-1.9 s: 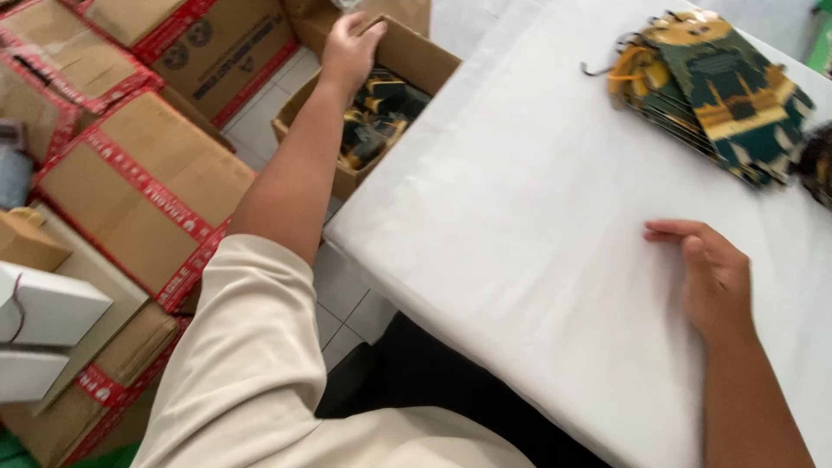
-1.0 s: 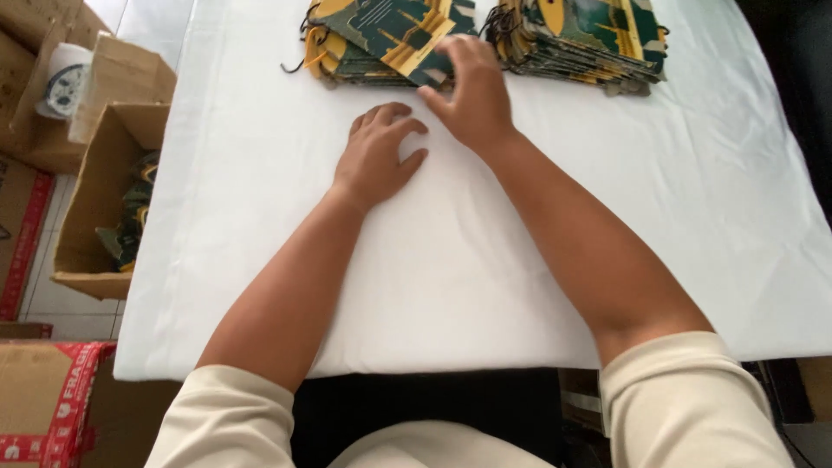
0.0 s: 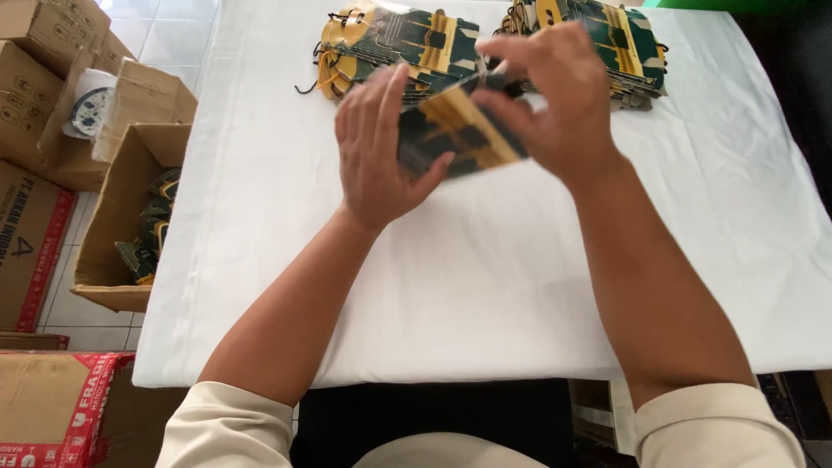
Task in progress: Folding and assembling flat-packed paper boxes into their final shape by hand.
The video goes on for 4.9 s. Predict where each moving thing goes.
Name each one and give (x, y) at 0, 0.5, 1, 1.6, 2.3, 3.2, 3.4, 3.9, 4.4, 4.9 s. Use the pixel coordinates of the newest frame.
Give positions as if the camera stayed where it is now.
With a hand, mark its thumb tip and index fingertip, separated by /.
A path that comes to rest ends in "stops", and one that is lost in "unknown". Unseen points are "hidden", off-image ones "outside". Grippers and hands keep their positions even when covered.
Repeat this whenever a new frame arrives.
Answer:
left hand: (448, 149)/(405, 82) (415, 127)/(405, 119) (421, 131)/(413, 128) (444, 151)/(423, 123) (462, 138)/(429, 89) (448, 150)/(435, 94) (441, 142)/(423, 100) (416, 142)/(425, 132) (409, 135)/(416, 127) (444, 158)/(452, 115)
right hand: (471, 89)/(487, 47) (497, 112)/(508, 77) (501, 100)/(495, 129) (467, 140)/(476, 147) (453, 160)/(455, 144) (486, 125)/(478, 103) (482, 126)/(470, 103) (471, 137)/(453, 125) (509, 118)/(497, 111) (474, 160)/(496, 116)

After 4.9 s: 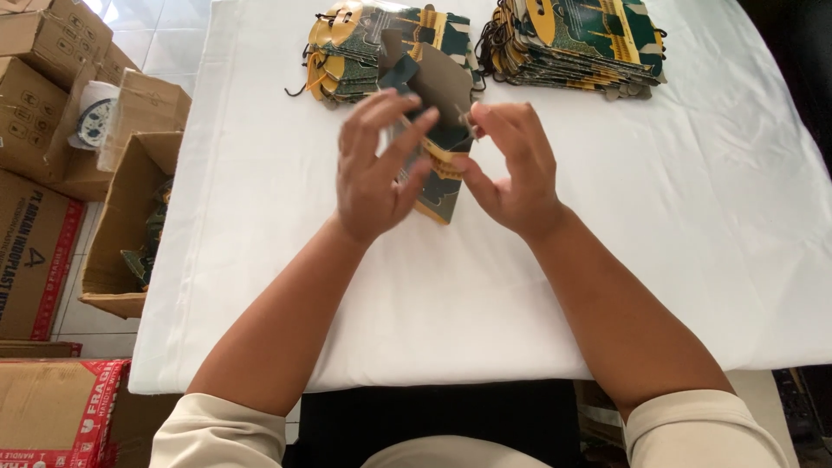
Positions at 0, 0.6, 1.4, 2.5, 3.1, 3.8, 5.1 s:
green and yellow paper gift box: (429, 133) (440, 129) (442, 129) (445, 118) (450, 119) (446, 126) (435, 113)
left hand: (426, 158)/(433, 114) (439, 172)/(433, 144) (428, 177)/(426, 157) (406, 142)/(404, 97) (456, 173)/(458, 152) (450, 173)/(448, 132) (428, 153)/(399, 132)
right hand: (456, 160)/(475, 113) (461, 153)/(463, 132) (450, 155)/(449, 149) (494, 106)/(488, 88) (457, 153)/(456, 135) (453, 156)/(460, 134) (489, 158)/(482, 106)

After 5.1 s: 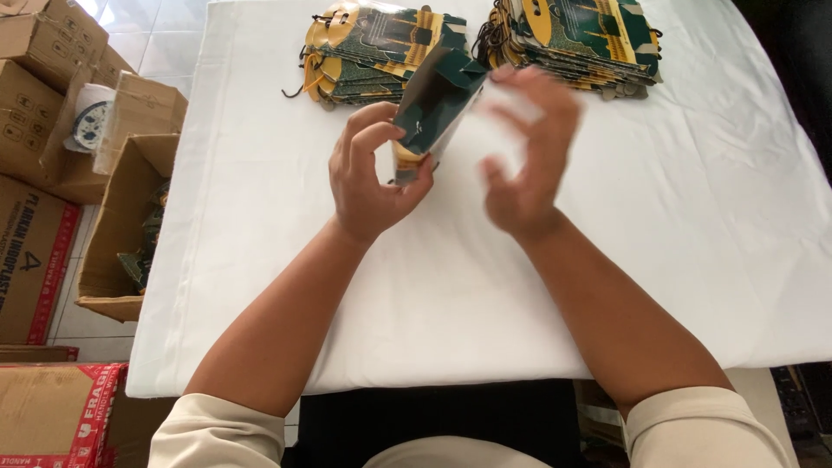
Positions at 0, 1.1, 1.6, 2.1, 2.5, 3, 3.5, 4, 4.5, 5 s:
green and yellow paper gift box: (433, 114) (452, 135) (452, 135) (437, 127) (436, 133) (432, 137) (420, 138) (434, 117) stops
left hand: (426, 154)/(396, 133) (441, 172)/(406, 166) (439, 170)/(411, 163) (410, 148)/(392, 140) (431, 151)/(436, 135) (437, 153)/(443, 146) (428, 146)/(426, 152) (422, 151)/(406, 107) (405, 144)/(376, 129) (405, 143)/(391, 141)
right hand: (487, 159)/(479, 107) (456, 141)/(460, 147) (456, 145)/(464, 149) (485, 130)/(455, 104) (460, 141)/(453, 112) (452, 146)/(440, 124) (438, 164)/(443, 129) (456, 145)/(467, 109) (461, 141)/(478, 106) (461, 140)/(478, 106)

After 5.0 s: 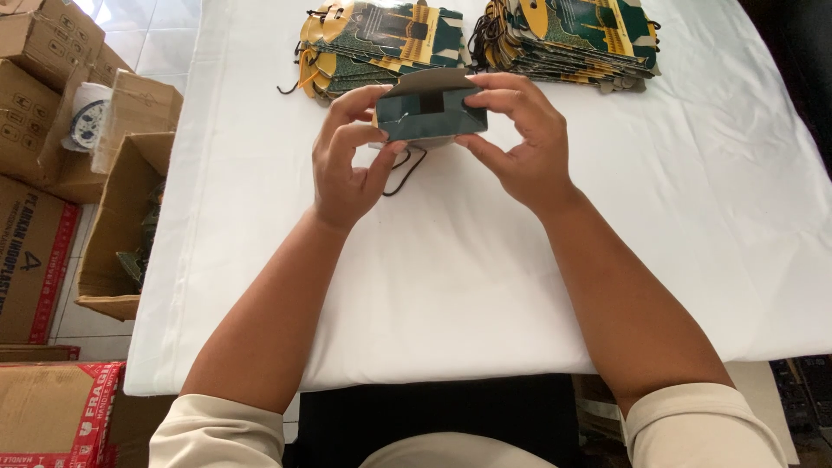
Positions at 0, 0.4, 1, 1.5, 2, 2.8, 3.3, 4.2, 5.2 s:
green and yellow paper gift box: (430, 110) (430, 112) (429, 124) (423, 131) (442, 159) (436, 147) (435, 145) (429, 126) (430, 144)
left hand: (397, 138)/(383, 136) (396, 138)/(383, 136) (400, 140)/(384, 107) (454, 181)/(419, 126) (462, 217)/(452, 179) (447, 193)/(423, 163) (445, 190)/(414, 159) (412, 152)/(368, 79) (417, 181)/(407, 128)
right hand: (455, 135)/(471, 99) (454, 137)/(473, 100) (434, 159)/(451, 121) (454, 166)/(447, 127) (483, 131)/(478, 111) (434, 159)/(449, 122) (447, 142)/(453, 119) (450, 148)/(459, 88) (452, 165)/(453, 123)

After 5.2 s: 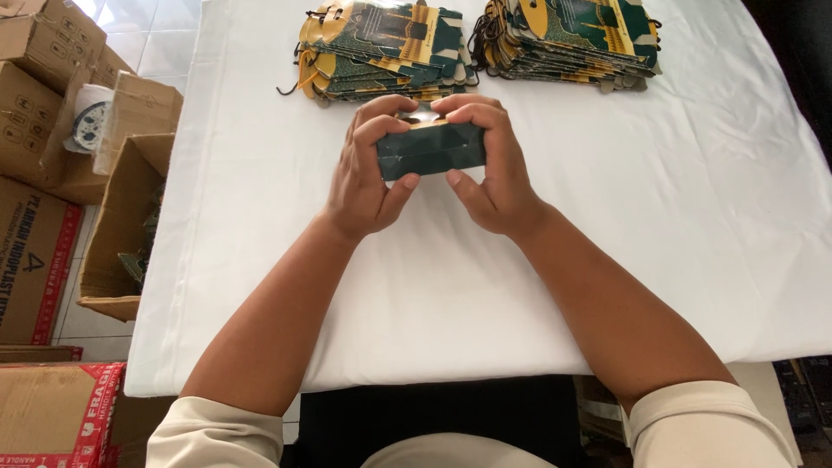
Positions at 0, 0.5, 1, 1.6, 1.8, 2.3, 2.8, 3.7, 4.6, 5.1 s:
green and yellow paper gift box: (429, 144) (431, 144) (390, 77) (437, 108) (414, 117) (434, 128) (435, 128) (431, 127) (431, 140) (431, 139)
left hand: (415, 181)/(406, 128) (425, 178)/(406, 128) (354, 104)/(325, 81) (420, 140)/(367, 80) (429, 153)/(364, 81) (448, 175)/(403, 98) (446, 175)/(400, 98) (449, 177)/(395, 95) (410, 139)/(415, 115) (414, 135)/(393, 121)
right hand: (451, 165)/(452, 123) (451, 161)/(452, 123) (481, 102)/(548, 43) (469, 110)/(487, 74) (448, 130)/(449, 82) (482, 134)/(466, 115) (524, 99)/(518, 110) (480, 126)/(469, 93) (449, 142)/(451, 110) (457, 131)/(465, 99)

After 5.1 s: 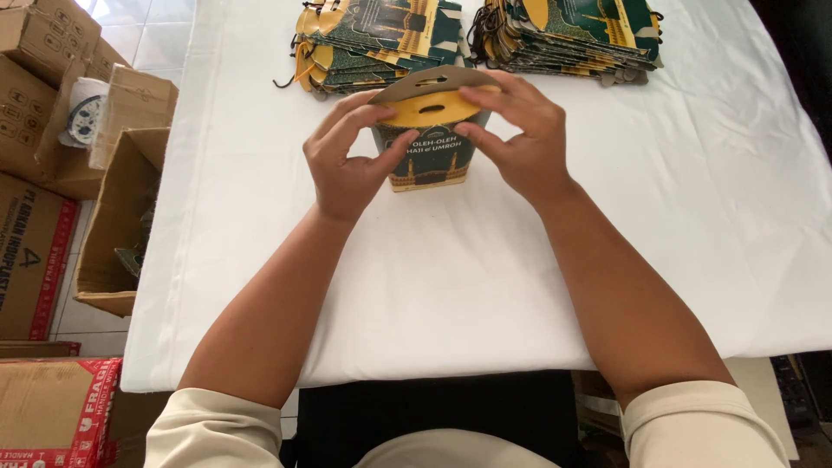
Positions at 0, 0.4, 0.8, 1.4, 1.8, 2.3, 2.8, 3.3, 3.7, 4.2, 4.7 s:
green and yellow paper gift box: (430, 133) (430, 134) (423, 130) (426, 120) (428, 137) (428, 141) (428, 144) (428, 155) (428, 153) (440, 138) (250, 80)
left hand: (412, 128)/(391, 114) (411, 127)/(387, 118) (393, 112)/(364, 104) (423, 154)/(416, 91) (423, 165)/(422, 116) (408, 127)/(416, 118) (386, 122)/(394, 126) (413, 136)/(396, 139) (386, 132)/(395, 137) (432, 184)/(404, 106) (214, 91)/(217, 85)
right hand: (456, 125)/(465, 91) (457, 124)/(476, 89) (460, 128)/(478, 75) (438, 151)/(454, 92) (464, 117)/(446, 105) (458, 119)/(452, 83) (473, 119)/(432, 118) (427, 147)/(439, 136) (448, 129)/(438, 136) (462, 111)/(457, 123) (467, 142)/(429, 148)

